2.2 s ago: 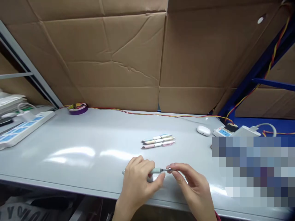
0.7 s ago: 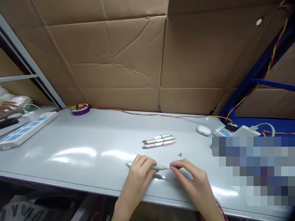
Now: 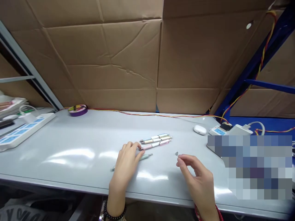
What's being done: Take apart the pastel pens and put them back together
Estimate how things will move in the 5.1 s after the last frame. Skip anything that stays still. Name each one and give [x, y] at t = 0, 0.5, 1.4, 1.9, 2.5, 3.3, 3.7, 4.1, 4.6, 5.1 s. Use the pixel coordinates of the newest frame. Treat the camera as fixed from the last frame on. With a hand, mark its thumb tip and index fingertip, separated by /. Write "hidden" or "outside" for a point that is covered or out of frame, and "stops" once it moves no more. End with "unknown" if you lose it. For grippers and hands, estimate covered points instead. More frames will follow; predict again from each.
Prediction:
green pen: [132, 162] [132, 165] [133, 166] [137, 152] stops
pink pen: [155, 145] [155, 143] [219, 163] [200, 159] [198, 155] [210, 154] [212, 153] [214, 156] [162, 176] [153, 168]
metal pen tip cone: [177, 153] [177, 153] [177, 153] [187, 159] stops
left hand: [142, 150]/[143, 150] [140, 146]/[141, 152] [133, 169]/[137, 165] [139, 157]/[142, 152] [143, 162]/[147, 161] unknown
right hand: [179, 160]/[178, 161] [178, 160]/[177, 161] [204, 163]/[201, 160] [191, 161]/[191, 162] [191, 160]/[190, 159] [197, 155]/[196, 152] [200, 155]/[199, 152] [207, 159]/[203, 151] [174, 170]/[176, 181] [167, 163]/[171, 174]

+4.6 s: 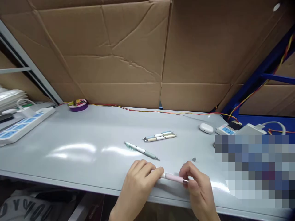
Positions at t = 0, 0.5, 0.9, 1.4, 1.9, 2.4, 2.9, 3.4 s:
pink pen: [167, 176] [156, 167] [152, 165] [150, 166] [149, 163] [144, 166] [141, 163] [141, 162]
metal pen tip cone: hidden hidden hidden [171, 166] [171, 164] [167, 170] [176, 159] [174, 155]
left hand: [156, 172]/[163, 175] [154, 169]/[156, 170] [151, 165]/[155, 169] [156, 168]/[151, 174] [153, 166]/[155, 165] [161, 170]/[154, 179] [155, 166]/[154, 172] [153, 163]/[154, 165]
right hand: [181, 172]/[183, 183] [173, 164]/[176, 175] [173, 164]/[177, 179] [170, 169]/[167, 169] [173, 166]/[169, 164] [169, 174]/[166, 176] [179, 162]/[175, 162] [180, 160]/[177, 151]

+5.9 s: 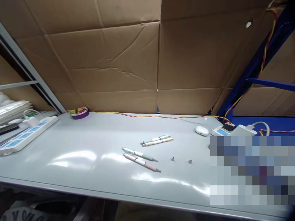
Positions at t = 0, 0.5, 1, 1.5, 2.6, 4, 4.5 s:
pink pen: [141, 163] [141, 163] [141, 163] [141, 158] [139, 155] stops
cream pen: [158, 142] [158, 142] [158, 142] [158, 143] [165, 173] [151, 171] [147, 170]
metal pen tip cone: hidden hidden hidden hidden [185, 177] hidden [167, 168]

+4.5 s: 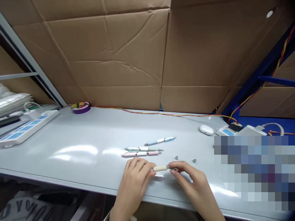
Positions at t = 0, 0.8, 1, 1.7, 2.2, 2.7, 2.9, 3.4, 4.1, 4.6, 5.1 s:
cream pen: [152, 169] [143, 161] [142, 158] stops
blue pen: [160, 141] [160, 141] [160, 141] [161, 141] [160, 137] [143, 155] [142, 162] [140, 169] stops
metal pen tip cone: [171, 167] [192, 159] [186, 161] [190, 154] [186, 159] [188, 160] [190, 159] [194, 159] [190, 161] [187, 163] [187, 163]
left hand: [153, 170]/[157, 172] [146, 163]/[150, 162] [144, 159]/[149, 158] [148, 141]/[148, 143] [148, 135]/[149, 138] [124, 151]/[126, 148] [129, 179]/[135, 174] [152, 167]/[159, 163] [157, 168]/[162, 167] stops
right hand: [173, 170]/[168, 168] [192, 161]/[189, 159] [187, 162]/[185, 162] [191, 157]/[188, 156] [186, 161]/[183, 159] [186, 161]/[183, 154] [187, 162]/[184, 155] [192, 158]/[190, 155] [183, 161]/[182, 159] [199, 160]/[193, 152] [194, 160]/[188, 151]

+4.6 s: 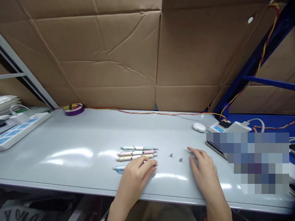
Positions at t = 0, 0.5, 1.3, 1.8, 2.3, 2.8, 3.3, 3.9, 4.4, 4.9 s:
right hand: [192, 156]/[186, 149] [187, 156]/[182, 149] [187, 154]/[183, 152] [186, 157]/[181, 153] [170, 161]/[174, 175] [160, 164]/[163, 179] [158, 166]/[162, 178] [159, 165]/[157, 172] [158, 164]/[159, 174] [159, 165]/[158, 171]

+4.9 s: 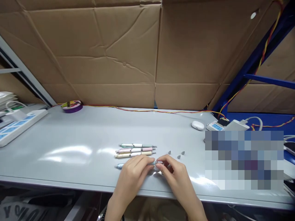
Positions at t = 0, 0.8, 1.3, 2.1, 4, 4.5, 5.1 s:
metal pen tip cone: [159, 162] [161, 160] [160, 161] [184, 151] [173, 155] stops
left hand: [149, 164]/[155, 163] [148, 163]/[158, 162] [148, 163]/[157, 162] [147, 162]/[154, 161] [149, 191]/[150, 208] unknown
right hand: [158, 162]/[157, 168] [163, 158]/[164, 172] [162, 159]/[164, 173] [183, 152]/[181, 148] outside unknown

